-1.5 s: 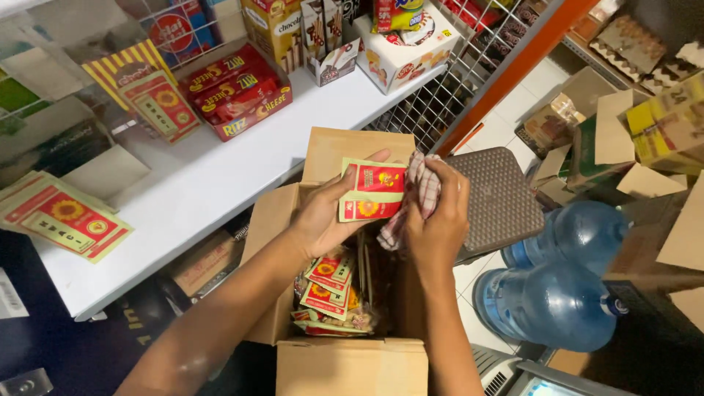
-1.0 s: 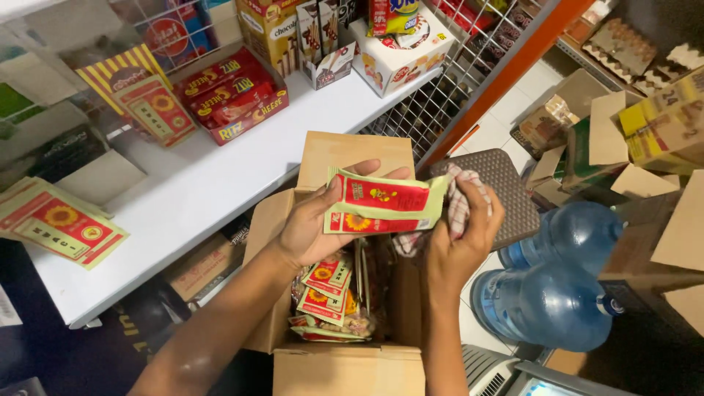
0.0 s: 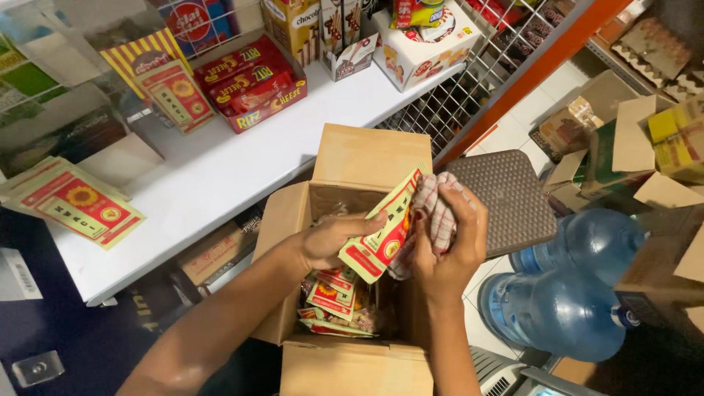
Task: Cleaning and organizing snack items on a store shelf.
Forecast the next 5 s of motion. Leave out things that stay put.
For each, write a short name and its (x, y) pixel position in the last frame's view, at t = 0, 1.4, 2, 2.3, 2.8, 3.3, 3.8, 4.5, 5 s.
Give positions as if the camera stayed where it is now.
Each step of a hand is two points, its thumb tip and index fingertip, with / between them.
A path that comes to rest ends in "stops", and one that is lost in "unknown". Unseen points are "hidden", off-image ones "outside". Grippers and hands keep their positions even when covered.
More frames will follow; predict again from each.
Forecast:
checkered cloth: (435, 218) (395, 237) (445, 227) (372, 248) (412, 261) (403, 241) (371, 255) stops
red kwaci sunflower seed packet: (383, 228) (382, 205) (395, 227) (363, 175) (398, 205) (389, 220) (211, 145) (129, 176) (116, 165)
left hand: (378, 214)/(399, 225) (369, 207)/(394, 192) (381, 218)/(407, 225) (340, 182)/(373, 176) (384, 206)/(378, 162) (380, 203)/(407, 183) (197, 134)/(183, 103) (110, 168)/(95, 154) (92, 158)/(69, 143)
right hand: (413, 220)/(428, 195) (394, 245)/(390, 215) (429, 230)/(442, 204) (378, 255)/(369, 226) (419, 232)/(432, 201) (396, 240)/(409, 215) (375, 259)/(367, 226) (375, 265)/(359, 229) (372, 262)/(359, 229)

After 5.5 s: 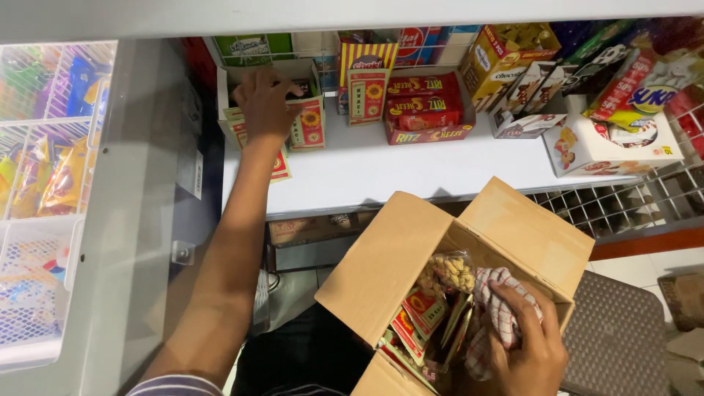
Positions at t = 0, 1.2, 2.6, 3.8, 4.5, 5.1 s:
checkered cloth: (497, 314) (499, 314) (641, 364) (525, 303) (530, 308) (488, 301)
red kwaci sunflower seed packet: (366, 97) (341, 139) (362, 147) stops
red kwaci sunflower seed packet: hidden hidden hidden (527, 273) (519, 276) (496, 238)
left hand: (304, 110)/(297, 91) (331, 112)/(335, 105) (476, 334)/(475, 334) (538, 231)/(574, 247) (537, 222)/(591, 236) (477, 188)/(516, 172)
right hand: (492, 325)/(501, 287) (493, 332)/(503, 288) (623, 349)/(690, 371) (525, 316)/(539, 283) (523, 319)/(538, 292) (492, 324)/(495, 295)

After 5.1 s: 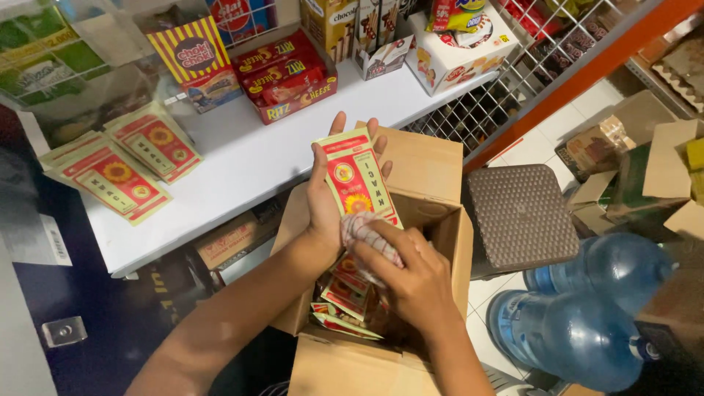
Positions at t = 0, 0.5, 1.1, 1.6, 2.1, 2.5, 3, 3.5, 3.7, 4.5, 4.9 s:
checkered cloth: (368, 242) (423, 221) (527, 250) (440, 192) (459, 211) (437, 221) (439, 226) (427, 229) (395, 242) (398, 281) (404, 237)
red kwaci sunflower seed packet: (356, 181) (365, 195) (443, 268) (406, 204) (405, 209) (402, 206) (396, 225) (397, 213) (394, 194) (366, 190) (400, 209)
left hand: (315, 143)/(347, 113) (326, 156)/(345, 138) (411, 243)/(456, 195) (389, 187)/(426, 190) (388, 194)/(419, 187) (382, 186)/(418, 188) (377, 183)/(433, 202) (376, 176)/(423, 189) (367, 165)/(418, 170) (368, 171)/(373, 128) (373, 174)/(419, 181)
right hand: (383, 261)/(368, 235) (406, 237)/(410, 213) (511, 268)/(494, 240) (437, 220)/(435, 173) (450, 212)/(464, 176) (438, 222)/(444, 196) (432, 225)/(449, 206) (421, 234)/(429, 208) (394, 257)/(389, 228) (386, 254)/(399, 210) (408, 253)/(405, 220)

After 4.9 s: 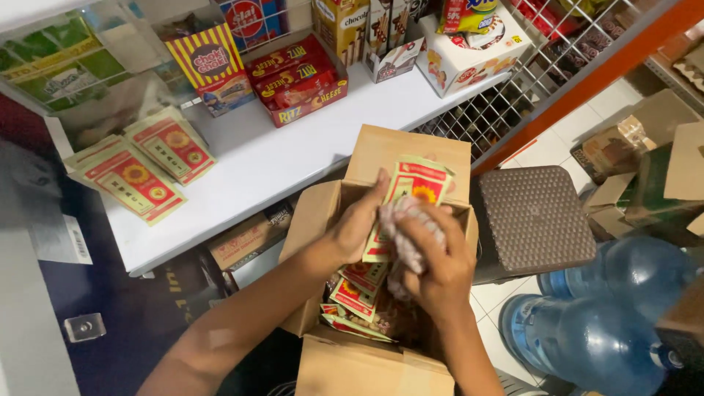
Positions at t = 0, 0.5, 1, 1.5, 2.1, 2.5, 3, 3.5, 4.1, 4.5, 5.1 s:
checkered cloth: (408, 234) (384, 245) (370, 250) (372, 254) (373, 253) (371, 252) (375, 253) stops
red kwaci sunflower seed packet: (405, 207) (380, 179) (124, 189) (132, 201) (134, 197) (132, 198) (127, 199) (126, 192) (118, 185) (115, 186) (117, 195)
stack of kwaci packets: (127, 180) (127, 180) (127, 180) (127, 180) (127, 180) (127, 180) (106, 170) stops
left hand: (379, 171)/(424, 180) (360, 163)/(383, 153) (104, 184)/(92, 175) (111, 197)/(93, 193) (109, 198)/(71, 189) (171, 198)/(53, 210) (168, 203)/(70, 197) (168, 197)/(70, 190) (158, 181)/(60, 187) (158, 182)/(53, 186) (155, 183)/(46, 198)
right hand: (412, 250)/(410, 217) (389, 264)/(372, 231) (383, 278)/(360, 244) (386, 278)/(359, 245) (386, 280)/(362, 243) (384, 278)/(361, 245) (390, 277)/(367, 245) (387, 278)/(367, 246) (388, 277)/(369, 247) (391, 280)/(369, 244) (394, 282)/(369, 243)

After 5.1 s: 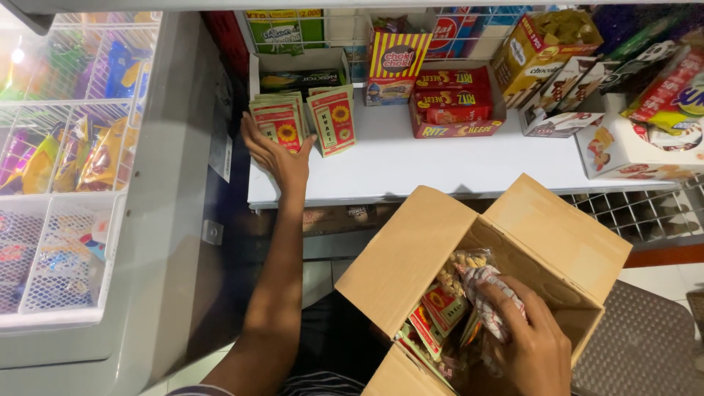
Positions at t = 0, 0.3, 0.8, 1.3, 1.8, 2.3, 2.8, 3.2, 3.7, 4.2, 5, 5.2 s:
checkered cloth: (488, 297) (489, 297) (493, 303) (496, 305) (504, 300) (624, 342) (673, 361) (660, 301) (598, 280) (595, 285) (639, 334) (532, 286)
red kwaci sunflower seed packet: (333, 121) (333, 121) (337, 125) (331, 122) (344, 117) (347, 126) stops
red kwaci sunflower seed packet: hidden hidden hidden hidden hidden hidden (511, 316) (557, 268) (546, 259) (585, 261) (617, 264) (554, 238)
left hand: (311, 137)/(243, 115) (310, 137)/(268, 115) (335, 99)/(344, 68) (330, 98)/(343, 90) (351, 98)/(364, 70) (452, 316)/(456, 315) (488, 309)/(485, 297) (575, 231)/(588, 240) (561, 228)/(604, 226) (557, 223)/(601, 191) (521, 205)/(540, 181) (515, 205)/(579, 229)
right hand: (489, 332)/(487, 283) (491, 331)/(490, 283) (490, 331)/(489, 289) (493, 329)/(489, 289) (505, 325)/(507, 286) (607, 334)/(679, 350) (656, 349)/outside (652, 308)/outside (585, 292)/(635, 263) (594, 302)/(643, 275) (617, 305)/(671, 299) (507, 304)/(549, 280)

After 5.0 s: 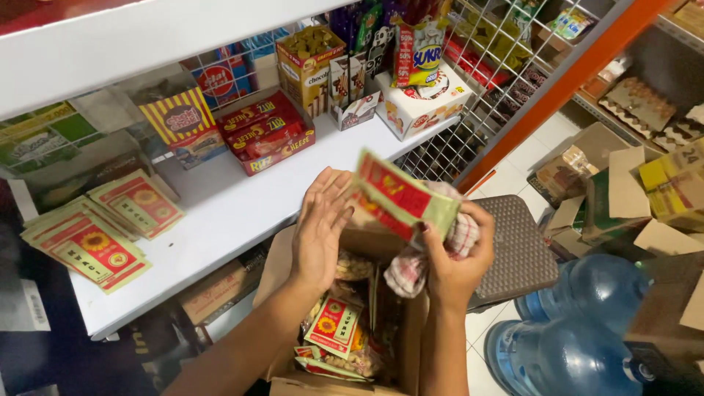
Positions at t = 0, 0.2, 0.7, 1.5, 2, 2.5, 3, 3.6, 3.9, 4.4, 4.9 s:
checkered cloth: (438, 242) (350, 252) (347, 268) (390, 244) (420, 241) (404, 243) (411, 256) (379, 258) (360, 269) (349, 283) (436, 254)
red kwaci sunflower seed packet: (401, 201) (356, 205) (370, 211) (355, 219) (378, 247) (357, 218) (372, 212) (365, 235) (360, 221) (324, 209) (364, 225)
left hand: (317, 194)/(330, 169) (312, 196)/(371, 189) (324, 206)/(381, 209) (324, 218)/(357, 207) (366, 248)/(396, 214) (337, 224)/(359, 197) (362, 228)/(346, 173) (339, 227)/(375, 239) (330, 211)/(380, 201) (304, 204)/(339, 172) (357, 218)/(347, 186)
right hand: (415, 231)/(441, 206) (347, 276)/(352, 240) (364, 275)/(351, 248) (380, 256)/(385, 222) (418, 239)/(429, 212) (404, 241)/(416, 212) (409, 244)/(431, 214) (385, 261)/(389, 234) (358, 277)/(358, 253) (356, 287)/(345, 260) (416, 252)/(449, 244)

